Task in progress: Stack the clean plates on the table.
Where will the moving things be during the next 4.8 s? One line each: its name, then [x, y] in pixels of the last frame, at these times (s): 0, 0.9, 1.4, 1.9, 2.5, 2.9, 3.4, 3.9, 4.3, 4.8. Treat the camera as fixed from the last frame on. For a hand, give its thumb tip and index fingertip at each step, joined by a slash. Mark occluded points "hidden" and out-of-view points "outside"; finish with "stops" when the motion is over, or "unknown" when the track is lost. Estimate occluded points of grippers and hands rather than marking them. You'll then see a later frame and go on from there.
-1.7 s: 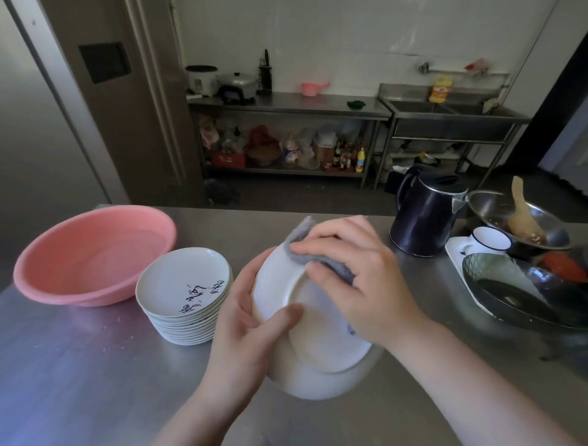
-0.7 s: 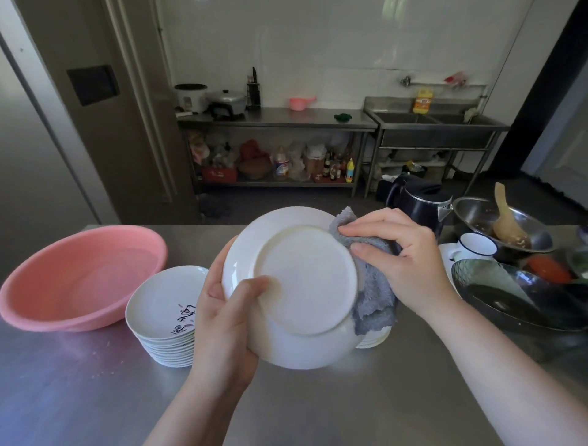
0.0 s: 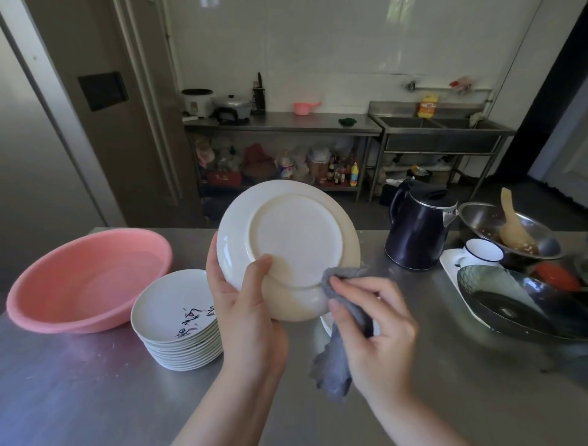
grey cleaning cloth: [342, 331] [314, 322] [338, 318] [366, 268] [368, 256] [342, 300] [344, 328] [328, 314] [326, 316] [309, 310]
white plate with calligraphy: [288, 250] [290, 235] [289, 232] [302, 285] [313, 309] [319, 321] [307, 322] [312, 338] [303, 330] [304, 318]
left hand: [267, 255]/[230, 224] [271, 249]/[275, 230] [242, 242]/[241, 215] [269, 275]/[265, 239] [271, 294]/[273, 263] [280, 305]/[284, 277] [270, 301]/[278, 280] [279, 318]/[279, 295] [271, 311]/[274, 289] [278, 307]/[275, 279]
right hand: [337, 296]/[335, 276] [306, 296]/[299, 278] [333, 289]/[326, 278] [352, 246]/[338, 228] [364, 213]/[370, 193] [351, 266]/[343, 241] [351, 329]/[300, 289] [327, 325]/[329, 291] [318, 342]/[316, 318] [306, 319]/[299, 287]

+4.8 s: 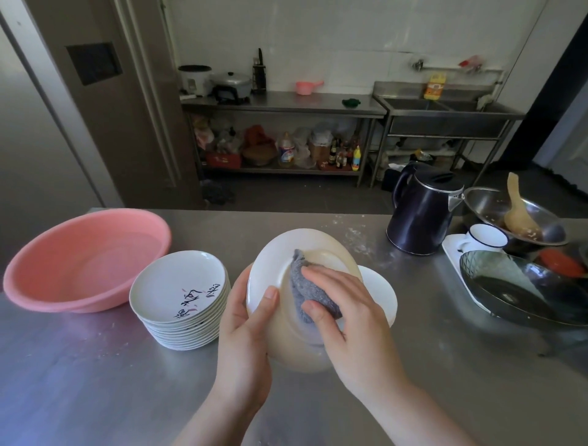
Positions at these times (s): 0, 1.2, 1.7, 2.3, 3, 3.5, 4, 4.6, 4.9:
grey cleaning cloth: [311, 292] [393, 272] [395, 301] [409, 304] [430, 338] [460, 332] [439, 326] [434, 329] [424, 344]
white plate with calligraphy: [306, 300] [304, 302] [309, 304] [326, 271] [347, 291] [360, 291] stops
left hand: [279, 289]/[276, 260] [262, 291]/[272, 257] [278, 290]/[293, 255] [304, 268]/[266, 235] [330, 315]/[305, 274] [356, 310]/[331, 278] [358, 321]/[325, 278] [356, 323]/[329, 291] [344, 349]/[324, 313]
right hand: [307, 301]/[301, 269] [402, 252]/[390, 241] [364, 279]/[362, 270] [384, 283]/[382, 289] [413, 321]/[413, 316] [443, 316]/[443, 314] [423, 312]/[425, 311] [418, 313]/[418, 313] [416, 334]/[407, 323]

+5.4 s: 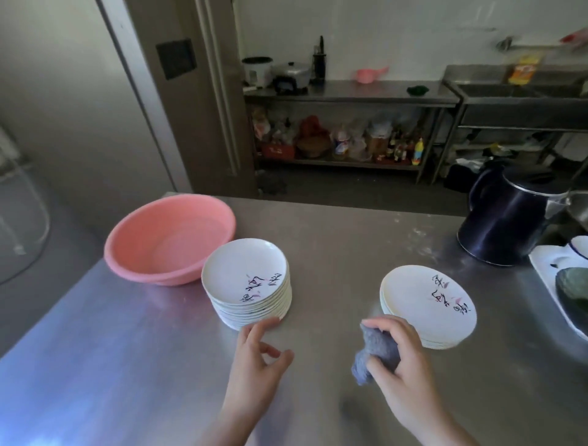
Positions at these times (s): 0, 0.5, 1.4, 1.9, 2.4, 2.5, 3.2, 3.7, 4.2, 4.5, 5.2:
grey cleaning cloth: [375, 352] [294, 333] [274, 335] [306, 345] [466, 427] outside [441, 430] [392, 423] [364, 414] [395, 434] [371, 377]
white plate with calligraphy: [244, 270] [246, 272] [247, 270] [246, 273] [360, 380] [379, 406] [383, 435] stops
left hand: [290, 355]/[283, 324] [219, 291]/[202, 288] [218, 287]/[202, 276] [216, 297]/[202, 280] [317, 402]/[309, 377] [336, 425]/[329, 399] outside/[337, 422] [341, 403]/[343, 383] [343, 412]/[344, 384] [339, 414]/[346, 383] outside/[368, 402]
right hand: [369, 359]/[360, 326] [293, 339]/[280, 311] [276, 342]/[260, 312] [304, 351]/[294, 320] [463, 434]/[453, 390] outside/[471, 410] [439, 431]/[437, 398] [389, 441]/[397, 416] [368, 423]/[355, 412] outside/[387, 443] [382, 390]/[374, 385]

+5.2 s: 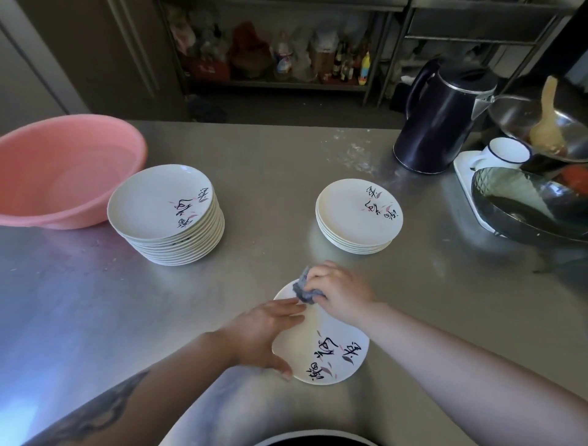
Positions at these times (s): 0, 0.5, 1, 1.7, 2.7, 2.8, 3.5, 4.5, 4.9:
grey cleaning cloth: [306, 287] [333, 291] [325, 294] [337, 301] [332, 339] [327, 342] [328, 344] [405, 245] [406, 251]
white plate with calligraphy: [319, 331] [320, 323] [326, 331] [324, 333] [321, 316] [320, 315] [321, 315] [320, 207] [320, 206]
left hand: [297, 372]/[304, 309] [313, 376]/[299, 343] [302, 375]/[315, 310] [305, 383]/[320, 314] [330, 362]/[304, 327] [329, 369]/[303, 330] [311, 371]/[308, 310] [270, 247]/[247, 199] [280, 240]/[252, 177]
right hand: [316, 296]/[309, 294] [342, 306]/[336, 303] [341, 301]/[327, 301] [353, 311]/[339, 312] [343, 358]/[334, 355] [334, 360]/[326, 357] [327, 366]/[334, 355] [393, 198]/[372, 192] [417, 195]/[381, 191]

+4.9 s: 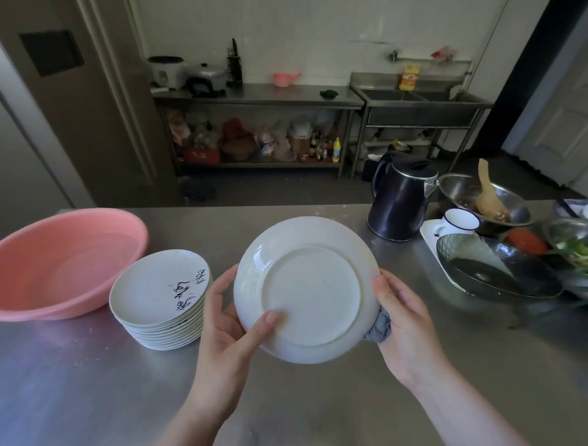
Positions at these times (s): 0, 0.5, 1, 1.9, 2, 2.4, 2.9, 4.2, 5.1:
grey cleaning cloth: [379, 324] [373, 293] [342, 255] [282, 274] [298, 259] [349, 254] [287, 294] [352, 228] [288, 284]
white plate with calligraphy: [307, 290] [287, 287] [305, 322] [305, 326] [304, 322] [276, 284] [280, 248] [304, 298] [292, 285]
left hand: [276, 321]/[252, 270] [257, 305]/[232, 254] [289, 333]/[270, 273] [291, 314]/[275, 261] [290, 316]/[273, 260] [251, 286]/[229, 241] [259, 259]/[229, 237] [272, 265]/[267, 227] [253, 252]/[261, 226]
right hand: [378, 280]/[355, 272] [372, 269]/[357, 264] [334, 250]/[327, 244] [283, 282]/[269, 266] [295, 265]/[285, 250] [337, 261]/[332, 249] [286, 300]/[278, 281] [339, 226]/[334, 211] [282, 285]/[270, 269]

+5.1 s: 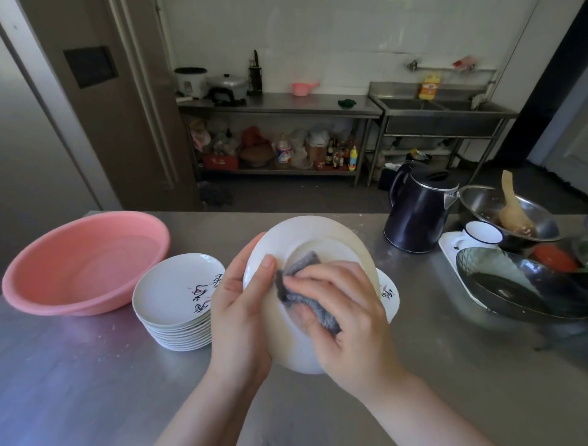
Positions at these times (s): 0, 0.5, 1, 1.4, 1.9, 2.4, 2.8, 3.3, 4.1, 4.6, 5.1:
grey cleaning cloth: [306, 292] [364, 270] [379, 278] [398, 291] [385, 304] [411, 320] [433, 314] [438, 317] [419, 320] [295, 323] [239, 328]
white plate with calligraphy: [311, 294] [310, 306] [307, 323] [317, 293] [319, 283] [333, 289] [359, 302] [363, 293] stops
left hand: [274, 260]/[281, 235] [277, 272]/[283, 244] [287, 292]/[296, 261] [295, 283]/[292, 258] [310, 273]/[304, 276] [324, 314]/[313, 284] [356, 324]/[343, 295] [363, 321]/[347, 301] [342, 313]/[316, 296] [196, 337]/[193, 322] [157, 309]/[134, 307]
right hand: [300, 293]/[289, 278] [361, 268]/[351, 255] [347, 287]/[345, 264] [363, 295]/[363, 282] [355, 300]/[364, 300] [387, 325]/[388, 310] [412, 314]/[417, 304] [420, 318]/[425, 307] [399, 321]/[402, 312] [281, 335]/[281, 316] [233, 339]/[227, 320]

